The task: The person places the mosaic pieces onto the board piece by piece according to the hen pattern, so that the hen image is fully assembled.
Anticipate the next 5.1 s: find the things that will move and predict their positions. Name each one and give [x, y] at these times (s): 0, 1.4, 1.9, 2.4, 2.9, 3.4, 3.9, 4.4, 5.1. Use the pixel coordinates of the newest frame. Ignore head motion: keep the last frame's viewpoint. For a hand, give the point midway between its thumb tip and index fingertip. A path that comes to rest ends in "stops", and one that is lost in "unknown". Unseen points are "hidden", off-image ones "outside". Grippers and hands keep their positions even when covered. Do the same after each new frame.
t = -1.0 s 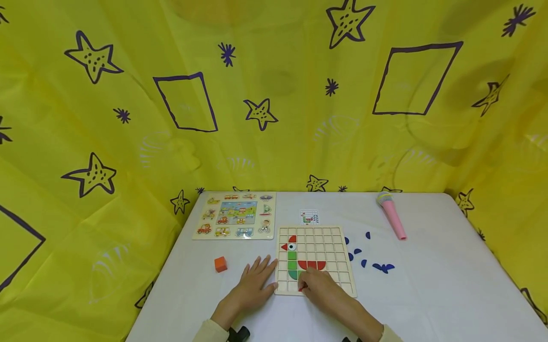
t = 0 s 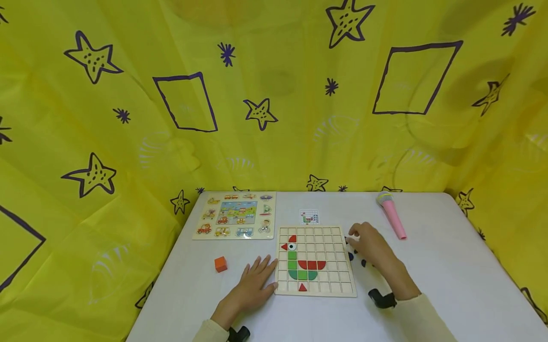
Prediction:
blue semicircle mosaic piece: hidden [368, 234] [371, 233] [372, 234] [373, 236] [370, 238] [337, 246] [322, 251] [321, 252]
right hand: [353, 241] [377, 236] [378, 234] [376, 238] [378, 240] [373, 242] [341, 250] [324, 255] [324, 256]

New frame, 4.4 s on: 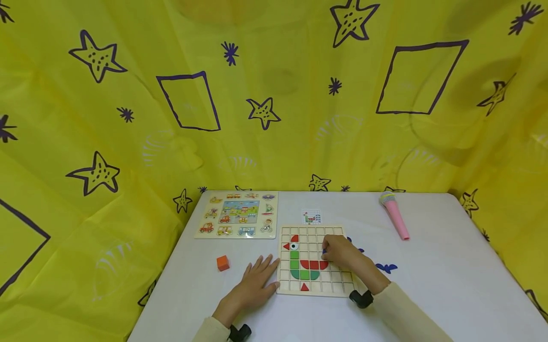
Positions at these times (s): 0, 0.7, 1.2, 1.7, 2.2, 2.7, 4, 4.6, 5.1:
right hand: [326, 255] [326, 257] [326, 255] [326, 256] [328, 256] [329, 256] [354, 242] [357, 241] [353, 240]

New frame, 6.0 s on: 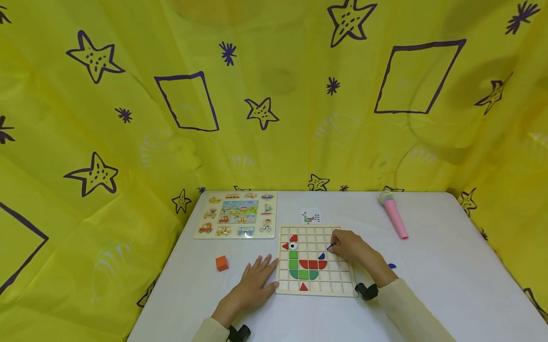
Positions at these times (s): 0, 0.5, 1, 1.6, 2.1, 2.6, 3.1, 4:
right hand: [335, 250] [335, 248] [332, 248] [334, 250] [365, 242] [362, 249] [365, 249] [367, 249]

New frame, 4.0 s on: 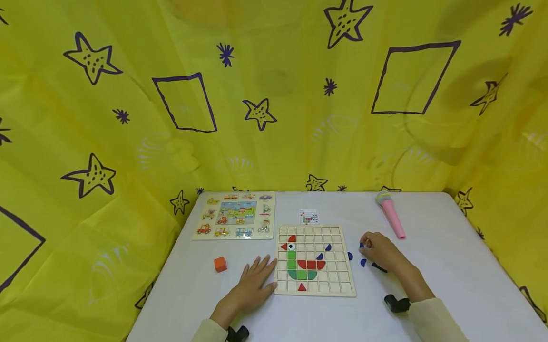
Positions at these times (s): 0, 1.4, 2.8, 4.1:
blue semicircle mosaic piece: [361, 245] [330, 254] stops
right hand: [365, 249] [332, 258] [347, 253] [365, 264]

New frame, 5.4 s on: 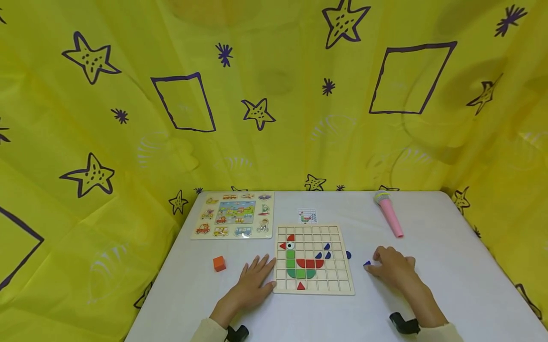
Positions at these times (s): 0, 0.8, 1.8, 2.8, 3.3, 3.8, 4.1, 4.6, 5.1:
blue semicircle mosaic piece: [367, 263] [365, 261] [333, 263] stops
right hand: [375, 265] [368, 264] [335, 267] [333, 265] [348, 261] [397, 261] [394, 259] [395, 266] [390, 265]

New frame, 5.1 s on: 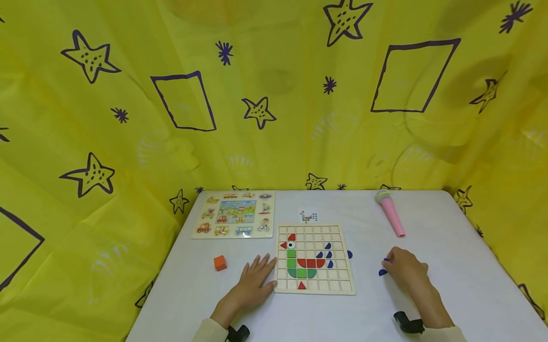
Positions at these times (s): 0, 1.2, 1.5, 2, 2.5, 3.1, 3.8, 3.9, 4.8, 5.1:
blue semicircle mosaic piece: [387, 259] [346, 246] [340, 246] stops
right hand: [391, 264] [350, 252] [342, 250] [339, 248] [340, 248] [342, 249] [367, 255] [366, 256] [361, 259] [362, 260]

